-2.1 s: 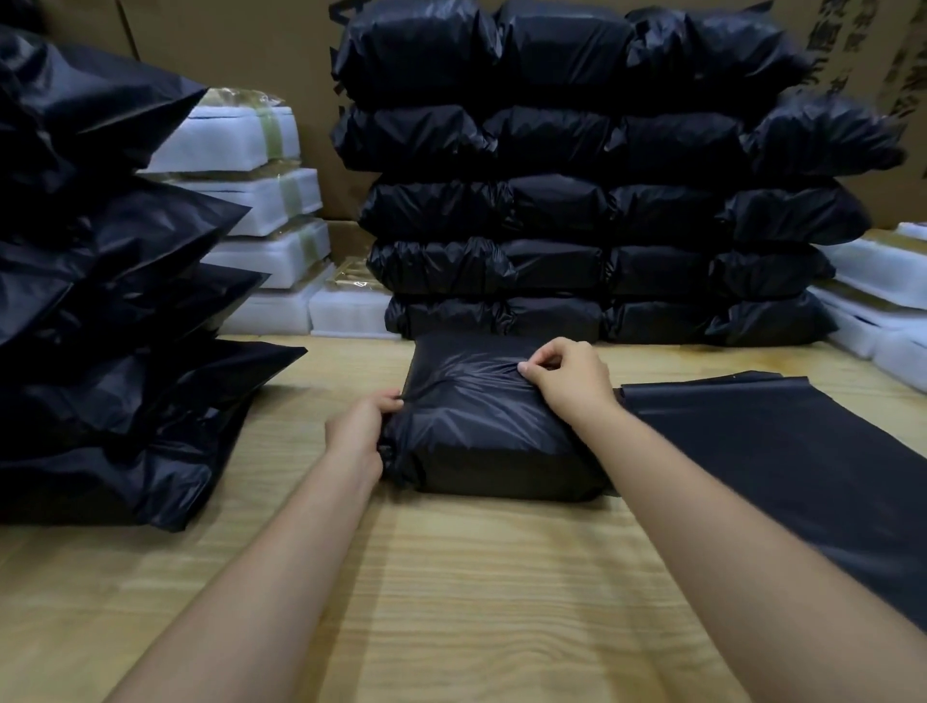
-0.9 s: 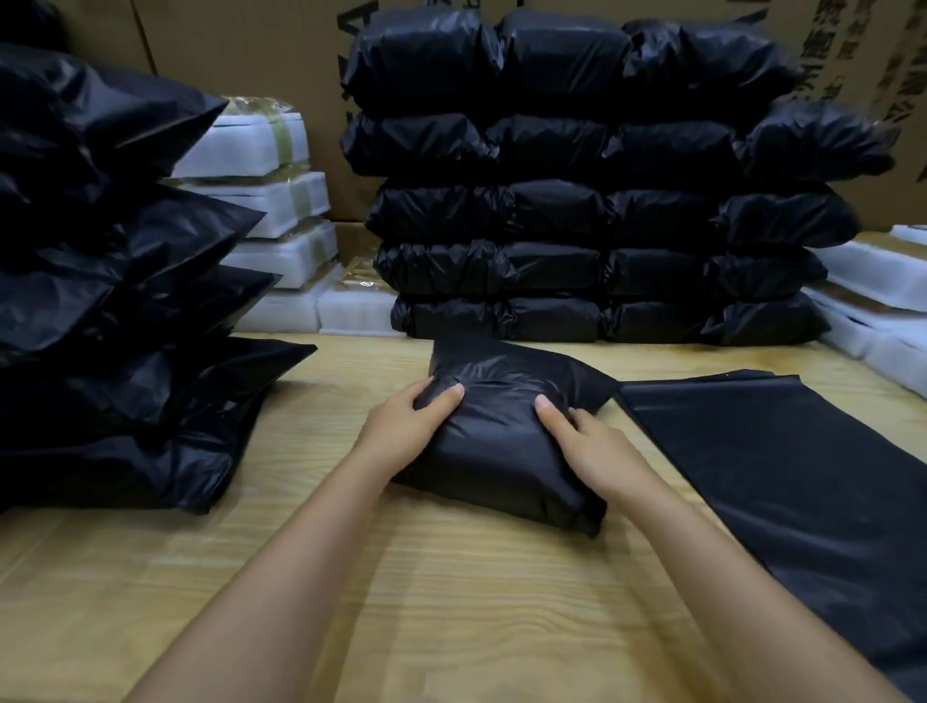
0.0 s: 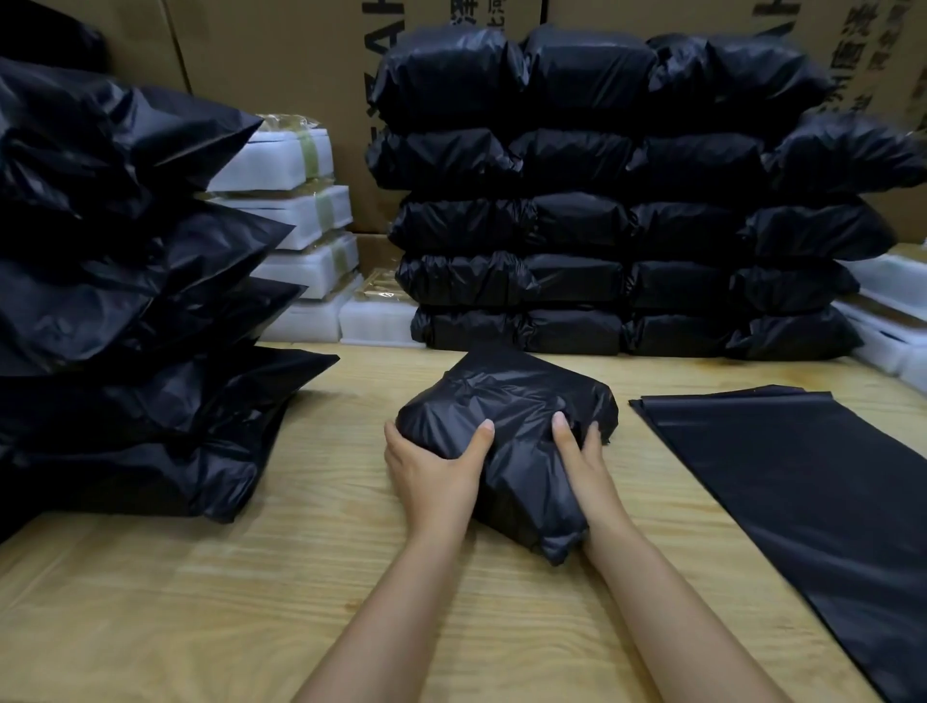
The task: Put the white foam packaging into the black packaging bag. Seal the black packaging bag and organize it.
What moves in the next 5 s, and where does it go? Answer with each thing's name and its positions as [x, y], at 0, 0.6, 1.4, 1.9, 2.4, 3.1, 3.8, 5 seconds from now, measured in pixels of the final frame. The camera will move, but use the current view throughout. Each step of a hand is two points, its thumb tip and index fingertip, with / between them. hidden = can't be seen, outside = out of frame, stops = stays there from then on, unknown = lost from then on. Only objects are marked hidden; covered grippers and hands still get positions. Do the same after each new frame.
filled black plastic parcel: [510, 442] [570, 424] [850, 367] hidden hidden [796, 361] stops
black plastic mailer bag: [811, 507] [811, 507] [811, 507] [811, 507] [811, 507] [811, 507] [769, 517] [455, 456]
left hand: [489, 418]/[387, 417] [493, 397]/[456, 380] [756, 628]/[785, 630] unknown
right hand: [554, 410]/[590, 411] [622, 401]/[648, 423] [887, 334]/outside unknown

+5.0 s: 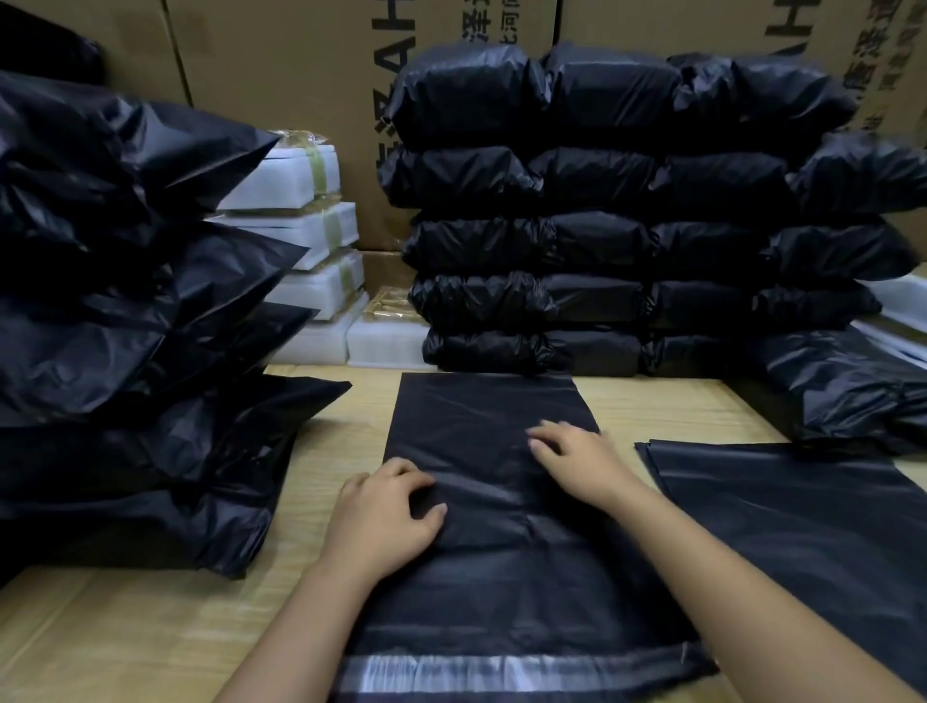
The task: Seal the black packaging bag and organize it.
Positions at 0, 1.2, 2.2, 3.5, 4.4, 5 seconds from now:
black plastic mailer bag: [500, 507] [522, 505] [519, 511] [524, 497] [486, 460] hidden
left hand: [447, 496]/[437, 471] [520, 578]/[526, 585] [506, 598]/[519, 569] [472, 575]/[477, 527] [467, 541]/[479, 521] unknown
right hand: [531, 436]/[527, 422] [498, 610]/[539, 607] [529, 630]/[539, 618] [580, 510]/[565, 483] [488, 584]/[457, 543] unknown

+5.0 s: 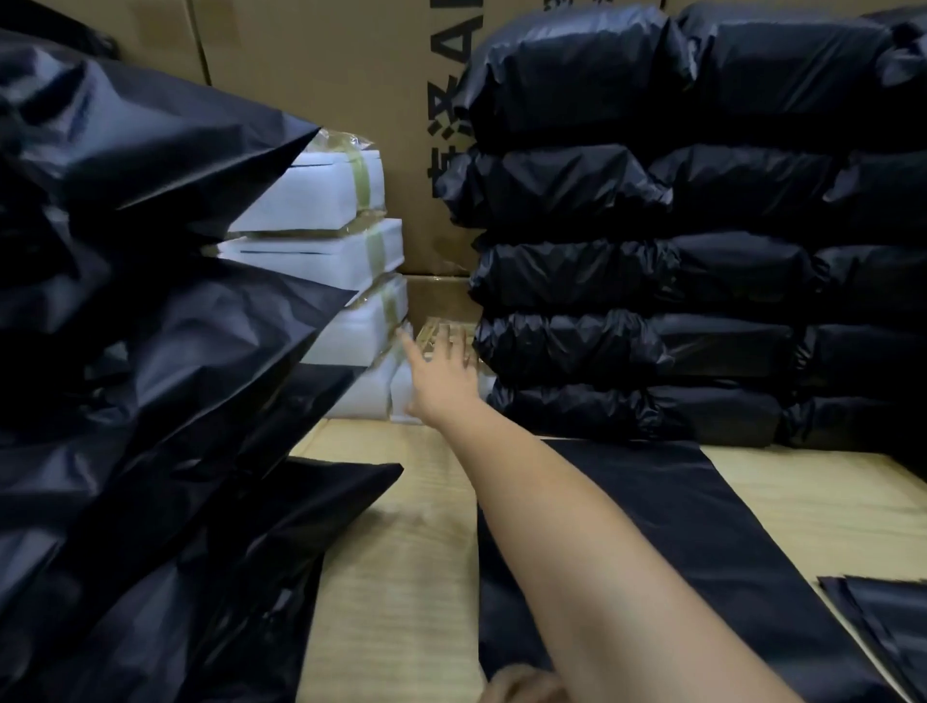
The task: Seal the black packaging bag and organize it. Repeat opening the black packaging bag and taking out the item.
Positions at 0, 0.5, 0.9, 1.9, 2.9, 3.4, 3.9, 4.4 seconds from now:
black plastic mailer bag: hidden hidden hidden hidden hidden [709, 604] [727, 604] [651, 563]
white foam pack with taped wooden stand: [439, 380] hidden hidden hidden hidden hidden outside outside

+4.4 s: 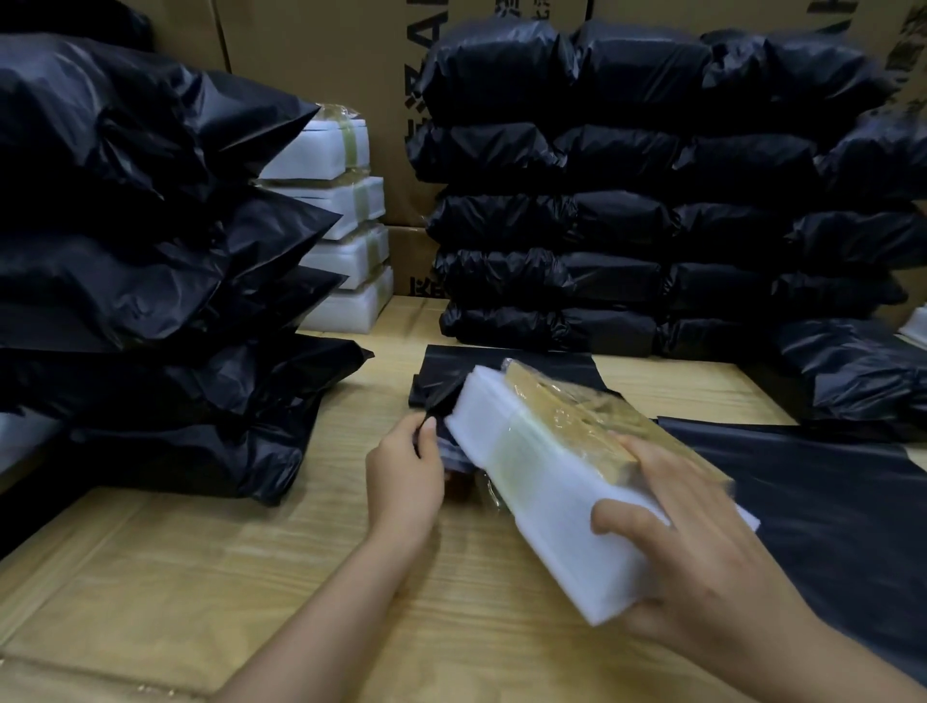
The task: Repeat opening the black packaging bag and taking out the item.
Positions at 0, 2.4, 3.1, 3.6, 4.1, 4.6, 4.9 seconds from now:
black plastic mailer bag: [507, 370] [491, 373] [509, 381] [543, 386] [539, 380] [540, 387] [540, 389]
white foam pack with taped wooden stand: [579, 478] [530, 477] [531, 473] [523, 475] [527, 475] stops
left hand: [423, 415]/[442, 435] [626, 549]/[604, 502] [643, 534]/[592, 512] [616, 542]/[576, 512] [621, 582]/[590, 536] [454, 445]/[448, 415] [437, 440]/[450, 433]
right hand: [591, 599]/[590, 511] [533, 380]/[540, 351] [570, 386]/[547, 349] [623, 427]/[604, 372] [522, 506]/[516, 397] [543, 535]/[539, 439] [540, 530]/[540, 450]

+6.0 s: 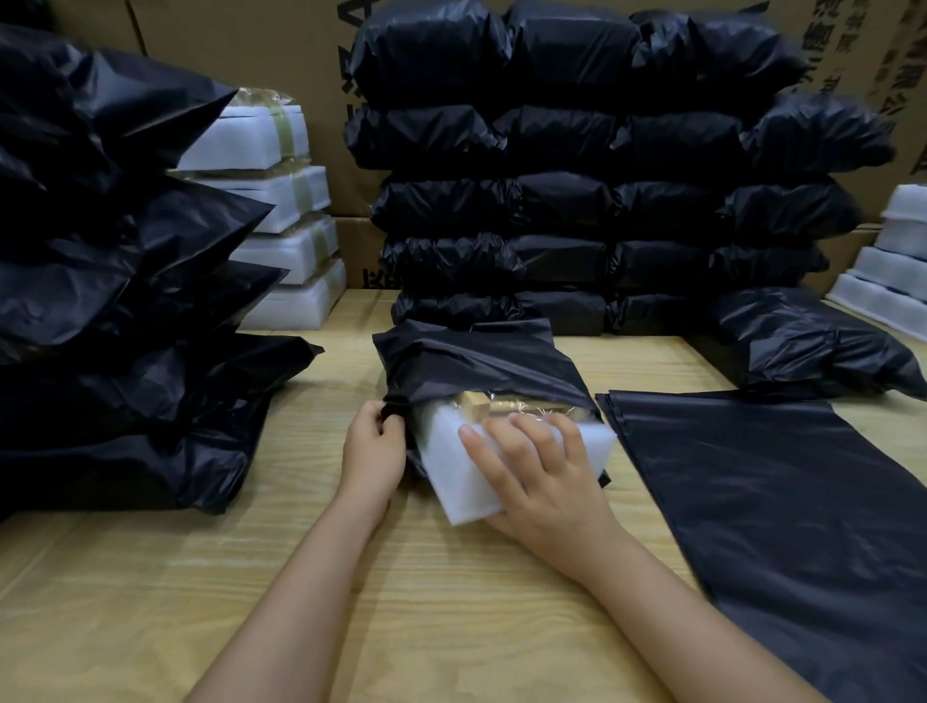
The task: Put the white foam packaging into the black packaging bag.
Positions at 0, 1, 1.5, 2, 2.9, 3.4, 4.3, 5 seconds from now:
black plastic mailer bag: [478, 362] [479, 354] [467, 319] [479, 330] [471, 344] [473, 352] [481, 335] [457, 350]
white foam pack with taped wooden stand: [500, 449] [494, 427] [496, 399] [493, 409] [489, 429] [491, 432] [495, 401] [454, 413]
left hand: [390, 421]/[400, 424] [385, 406]/[400, 425] [432, 432]/[424, 403] [415, 409]/[430, 422] [401, 424]/[392, 437] [379, 443]/[385, 464] [391, 448]/[400, 446] [472, 449]/[469, 431]
right hand: [478, 473]/[470, 417] [462, 456]/[475, 389] [486, 433]/[515, 356] [470, 450]/[494, 369] [460, 466]/[471, 392] [453, 461]/[468, 397] [462, 423]/[432, 382] [492, 375]/[489, 334]

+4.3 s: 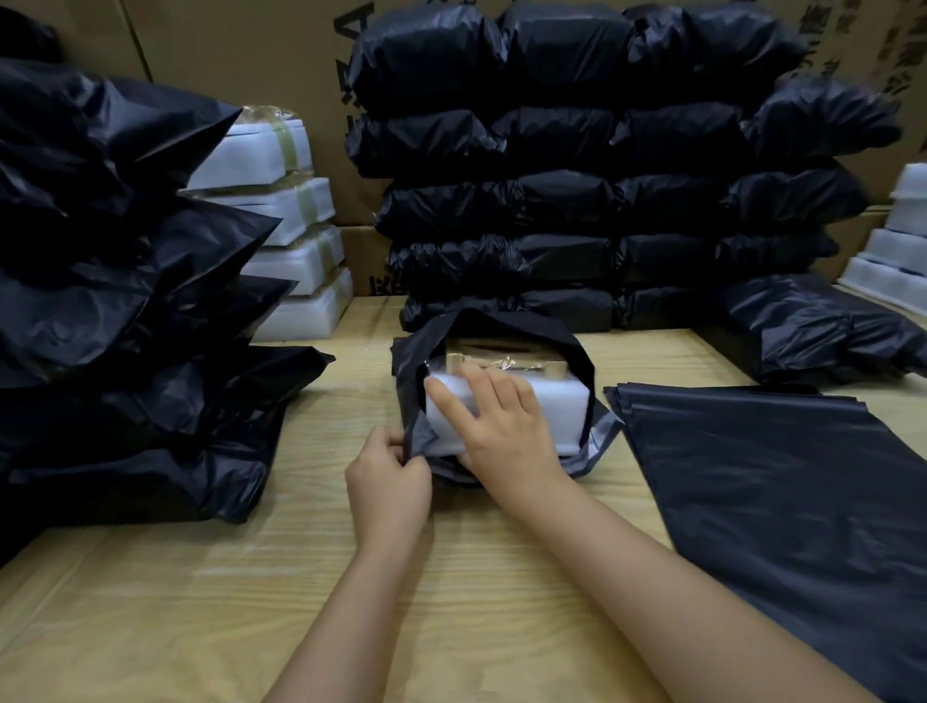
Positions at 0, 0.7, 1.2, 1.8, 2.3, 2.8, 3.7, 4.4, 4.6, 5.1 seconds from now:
black plastic mailer bag: [490, 336] [466, 353] [458, 379] [475, 388] [487, 399] [490, 411] stops
white foam pack with taped wooden stand: [507, 401] [467, 415] [469, 422] [444, 423] hidden hidden hidden hidden hidden hidden
left hand: [406, 453]/[415, 450] [486, 450]/[482, 432] [499, 482]/[504, 418] [560, 538]/[538, 478] [460, 441]/[460, 432] [457, 472]/[457, 478] [474, 454]/[467, 451] [450, 395]/[462, 365] [474, 448]/[467, 404] [425, 415]/[436, 409]
right hand: [475, 425]/[443, 386] [502, 375]/[498, 335] [529, 385]/[515, 361] [471, 418]/[447, 402] [530, 437]/[530, 438] [538, 452]/[548, 449] [516, 456]/[525, 467] [523, 379]/[523, 389] [494, 462]/[496, 412] [527, 441]/[517, 432]

